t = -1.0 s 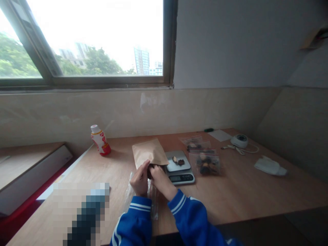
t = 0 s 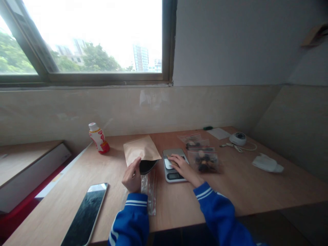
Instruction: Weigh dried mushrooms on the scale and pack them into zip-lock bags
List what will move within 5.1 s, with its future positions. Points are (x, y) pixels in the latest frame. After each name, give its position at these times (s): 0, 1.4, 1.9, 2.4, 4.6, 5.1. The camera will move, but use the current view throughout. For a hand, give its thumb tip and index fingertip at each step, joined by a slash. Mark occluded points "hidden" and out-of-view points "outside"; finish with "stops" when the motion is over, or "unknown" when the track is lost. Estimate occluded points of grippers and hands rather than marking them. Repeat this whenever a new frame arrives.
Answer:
dried mushroom pieces: (170, 158) (181, 153) stops
left hand: (138, 164)/(139, 159) (141, 166)/(143, 161) (144, 168)/(147, 163) stops
right hand: (172, 165)/(168, 160) (154, 177)/(147, 175) (139, 166)/(138, 167) unknown

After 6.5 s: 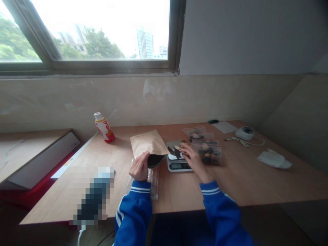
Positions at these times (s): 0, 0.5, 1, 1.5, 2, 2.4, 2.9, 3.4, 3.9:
brown kraft paper pouch: (149, 146) (148, 144) (147, 145) (147, 146) (147, 144) (142, 139) (142, 141) (142, 141) (142, 137)
left hand: (146, 157)/(149, 153) (146, 158)/(149, 153) (146, 158)/(149, 153) (146, 157)/(148, 153) (146, 156)/(147, 151) (140, 155)/(143, 148) (147, 180)/(150, 174) (147, 174)/(150, 169) (138, 145)/(139, 141)
right hand: (183, 154)/(179, 152) (153, 164)/(146, 161) (151, 163)/(148, 164) (179, 143)/(176, 143) (181, 154)/(175, 152) (153, 183)/(150, 174) (160, 180)/(155, 171) (161, 180)/(156, 174) (154, 185)/(149, 179)

